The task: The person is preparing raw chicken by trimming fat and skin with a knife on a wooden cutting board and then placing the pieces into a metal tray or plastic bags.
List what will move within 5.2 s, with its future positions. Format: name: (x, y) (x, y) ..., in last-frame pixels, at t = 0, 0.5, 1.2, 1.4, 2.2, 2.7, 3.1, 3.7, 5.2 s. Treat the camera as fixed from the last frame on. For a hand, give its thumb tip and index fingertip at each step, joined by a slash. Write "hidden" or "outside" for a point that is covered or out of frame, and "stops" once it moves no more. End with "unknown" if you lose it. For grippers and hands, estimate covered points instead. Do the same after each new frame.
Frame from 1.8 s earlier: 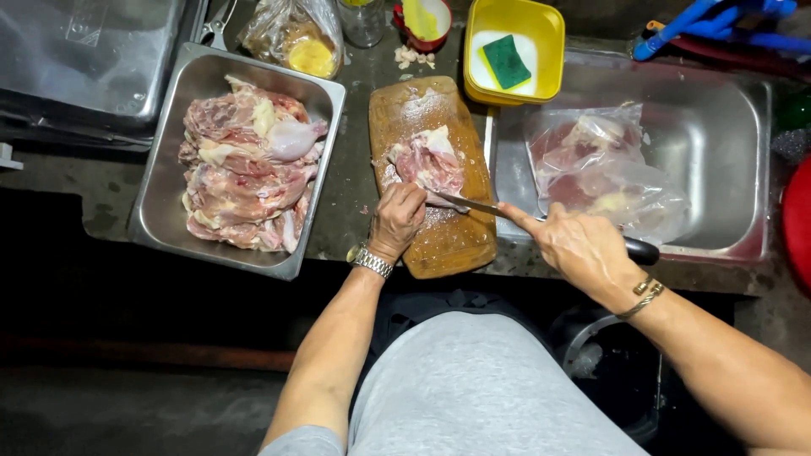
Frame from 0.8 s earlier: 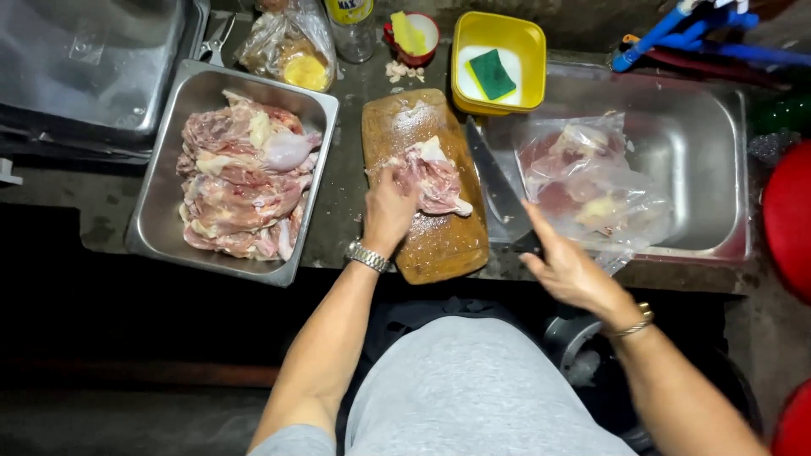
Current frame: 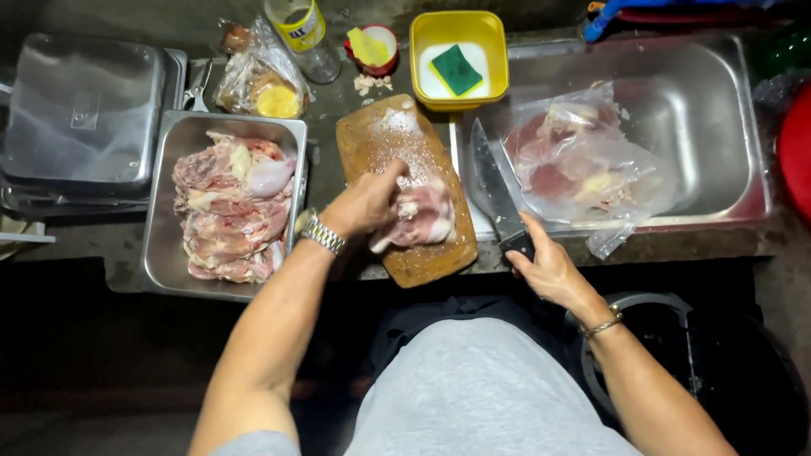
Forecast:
black-handled kitchen knife: (502, 203) (485, 219) (474, 214) (476, 219) (459, 208) (453, 220) (476, 215) (516, 218) (405, 164)
cut-open chicken leg quarter: (417, 213) (418, 222) (414, 223) (409, 225) (405, 220) (402, 220) (414, 230) (422, 231) (423, 227)
left hand: (394, 204)/(408, 178) (404, 213)/(399, 208) (400, 209)/(395, 203) (394, 207)/(388, 202) (391, 209)/(382, 200) (379, 206)/(385, 203) (401, 229)/(390, 211) (415, 213)/(405, 197) (410, 214)/(420, 211)
right hand: (512, 256)/(519, 215) (520, 264)/(505, 221) (525, 224)/(473, 209) (534, 216)/(471, 203) (525, 200)/(460, 199) (506, 235)/(451, 213) (495, 242)/(453, 203) (544, 232)/(522, 205) (424, 224)/(430, 182)

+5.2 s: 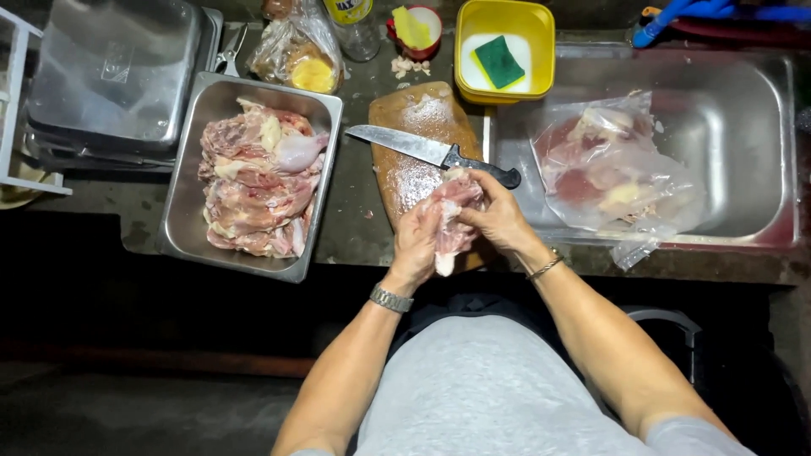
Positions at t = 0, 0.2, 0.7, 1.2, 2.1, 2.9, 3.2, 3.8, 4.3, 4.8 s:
cut-open chicken leg quarter: (451, 217) (446, 219) (446, 207) (464, 206) (464, 181) (142, 238) (150, 237) (151, 239) (136, 223) (121, 165)
left hand: (442, 202)/(452, 200) (434, 200)/(445, 195) (430, 203)/(435, 202) (455, 195)/(462, 203) (459, 202)/(440, 187) (149, 229)/(108, 232) (162, 233)/(123, 231) (158, 231)/(121, 228) (133, 215)/(110, 202) (131, 179)/(103, 147)
right hand: (450, 214)/(461, 172) (444, 215)/(451, 176) (457, 201)/(460, 199) (461, 217)/(475, 199) (461, 199)/(473, 189) (292, 167)/(282, 138) (284, 182)/(271, 132) (284, 208)/(271, 191) (218, 210)/(218, 186) (131, 172)/(148, 157)

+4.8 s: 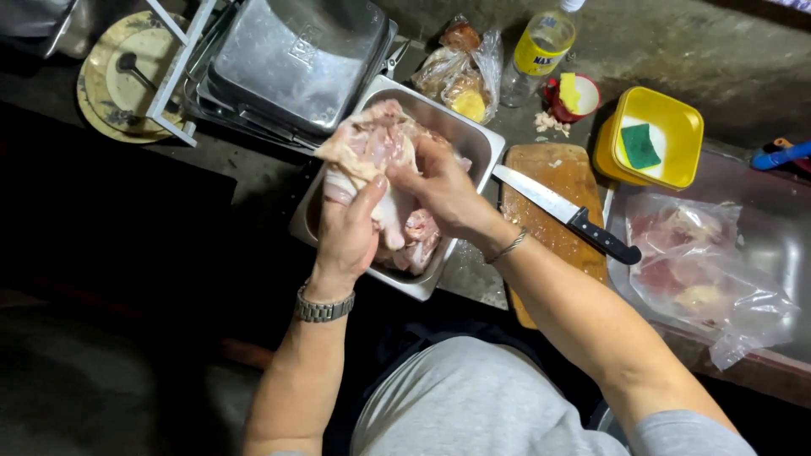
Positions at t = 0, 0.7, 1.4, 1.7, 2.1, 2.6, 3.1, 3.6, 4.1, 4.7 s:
cut-open chicken leg quarter: (374, 158) (387, 210) (394, 212) (391, 209) (405, 215) (430, 209) (432, 228) stops
clear plastic bag of chicken: (697, 269) (697, 269) (697, 269) (697, 269) (697, 269) (690, 260) (688, 247) (683, 246) (693, 247) (693, 245)
left hand: (385, 175)/(362, 137) (315, 232)/(297, 223) (378, 241)/(394, 192) (341, 186)/(370, 169) (394, 219)/(384, 185) (422, 213)/(421, 176) (717, 310)/(729, 301) (712, 297)/(724, 288) (723, 283)/(731, 272) (741, 294)/(720, 279)
right hand: (383, 168)/(390, 157) (421, 193)/(423, 179) (406, 218)/(400, 195) (404, 186)/(401, 194) (482, 247)/(476, 236) (761, 318)/(751, 315) (739, 290)/(725, 287) (702, 292)/(693, 290) (714, 280)/(705, 277) (734, 309)/(721, 286)

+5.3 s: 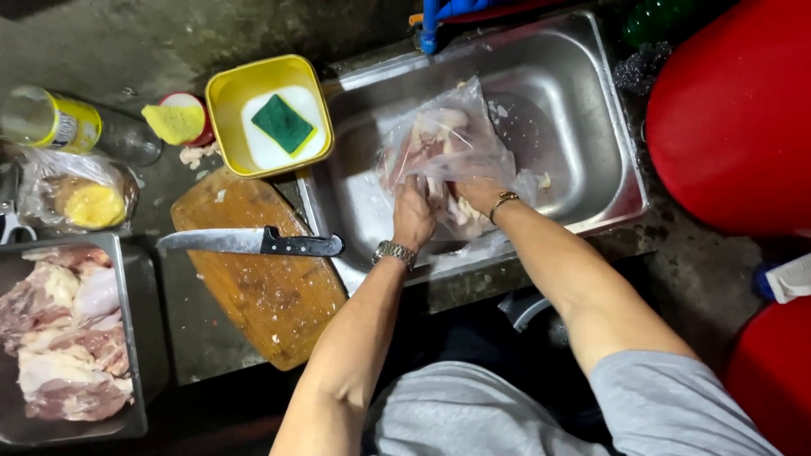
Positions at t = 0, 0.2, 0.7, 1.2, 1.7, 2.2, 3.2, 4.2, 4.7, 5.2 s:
pale skin-on chicken leg quarter: (437, 196) (447, 195) (427, 205) (407, 224) (430, 220) (438, 219) (388, 198) (268, 308) (253, 305) (253, 302)
chicken piece with yellow fat: hidden hidden hidden hidden hidden (500, 198) (461, 193) (468, 177) (439, 192) (420, 163)
clear plastic bag of chicken: (446, 155) (447, 157) (443, 156) (444, 158) (450, 158) (453, 163) (450, 177) (438, 169) stops
left hand: (436, 199)/(422, 179) (424, 188)/(422, 177) (450, 214)/(430, 203) (427, 228)/(412, 223) (404, 213)/(411, 198) (421, 207)/(424, 198) (392, 198)/(379, 184) (247, 308)/(243, 310) (245, 296)/(231, 286) (248, 296)/(231, 289)
right hand: (462, 175)/(465, 168) (458, 201)/(458, 197) (468, 223)/(459, 210) (449, 170)/(450, 171) (450, 170)/(447, 162) (482, 199)/(489, 183) (485, 206)/(482, 203) (494, 195)/(493, 168) (449, 206)/(445, 190) (447, 186)/(449, 168)

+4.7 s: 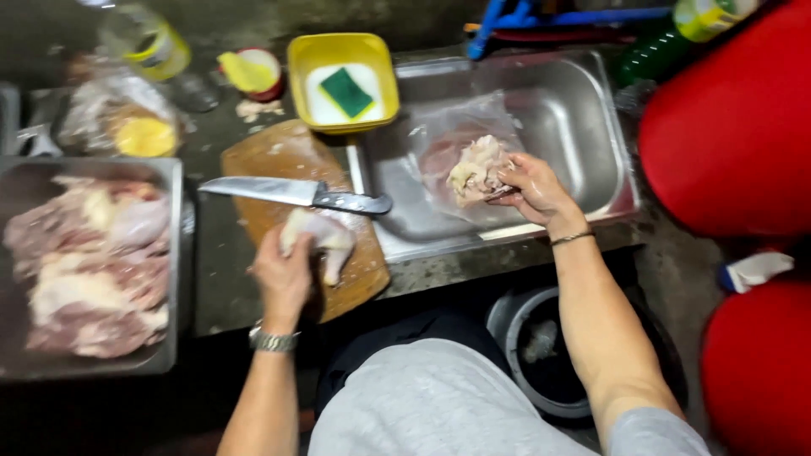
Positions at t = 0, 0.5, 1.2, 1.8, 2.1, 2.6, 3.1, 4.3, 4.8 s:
black-handled kitchen knife: (299, 193) (299, 193) (299, 193) (299, 193) (299, 193) (299, 193) (299, 193) (327, 188) (304, 207)
pale skin-on chicken leg quarter: (321, 237) (314, 239) (323, 235) (313, 235) (308, 240) (297, 240) (267, 253) (293, 244) (292, 227)
chicken piece with yellow fat: (480, 170) (452, 153) (444, 144) stops
pink raw chicken leg piece: hidden hidden (482, 197) (470, 190) (481, 182) (443, 170) (449, 190) stops
left hand: (306, 233)/(291, 224) (303, 239)/(286, 231) (307, 234)/(290, 231) (295, 237)/(285, 230) (274, 239)/(277, 235) (222, 227)/(213, 221) (259, 254)/(253, 242) (285, 238)/(280, 227) (293, 217)/(289, 208)
right hand: (498, 174)/(495, 161) (482, 170)/(483, 156) (489, 177)/(490, 177) (461, 173)/(467, 165) (499, 173)/(499, 170) (459, 155)/(461, 147) (305, 260)/(298, 225) (342, 222)/(333, 203) (345, 250)/(312, 215)

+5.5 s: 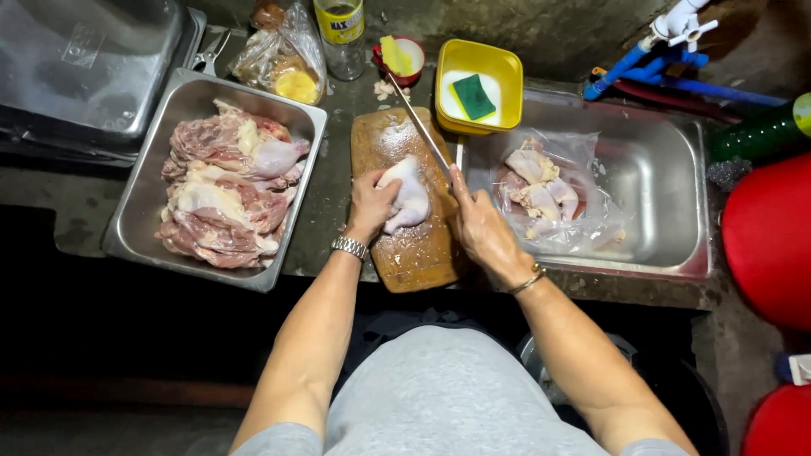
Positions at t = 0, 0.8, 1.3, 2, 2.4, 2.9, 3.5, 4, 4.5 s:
black-handled kitchen knife: (442, 162) (442, 196) (437, 194) (451, 202) (416, 170) (413, 184) (433, 214) (429, 196) (432, 194)
pale skin-on chicken leg quarter: (405, 194) (402, 198) (402, 197) (401, 199) (403, 193) (398, 199) (403, 201) (397, 176) (403, 177)
left hand: (405, 184)/(400, 178) (392, 182)/(384, 174) (397, 182)/(386, 170) (393, 182)/(384, 170) (399, 178)/(391, 165) (399, 180)/(391, 172) (393, 174)/(384, 167) (401, 186)/(398, 181) (414, 204)/(400, 172)
right hand: (459, 213)/(452, 172) (469, 233)/(447, 199) (457, 230)/(446, 197) (477, 238)/(459, 205) (431, 216)/(426, 175) (435, 226)/(423, 184) (463, 266)/(445, 223) (464, 233)/(437, 196) (471, 228)/(443, 189)

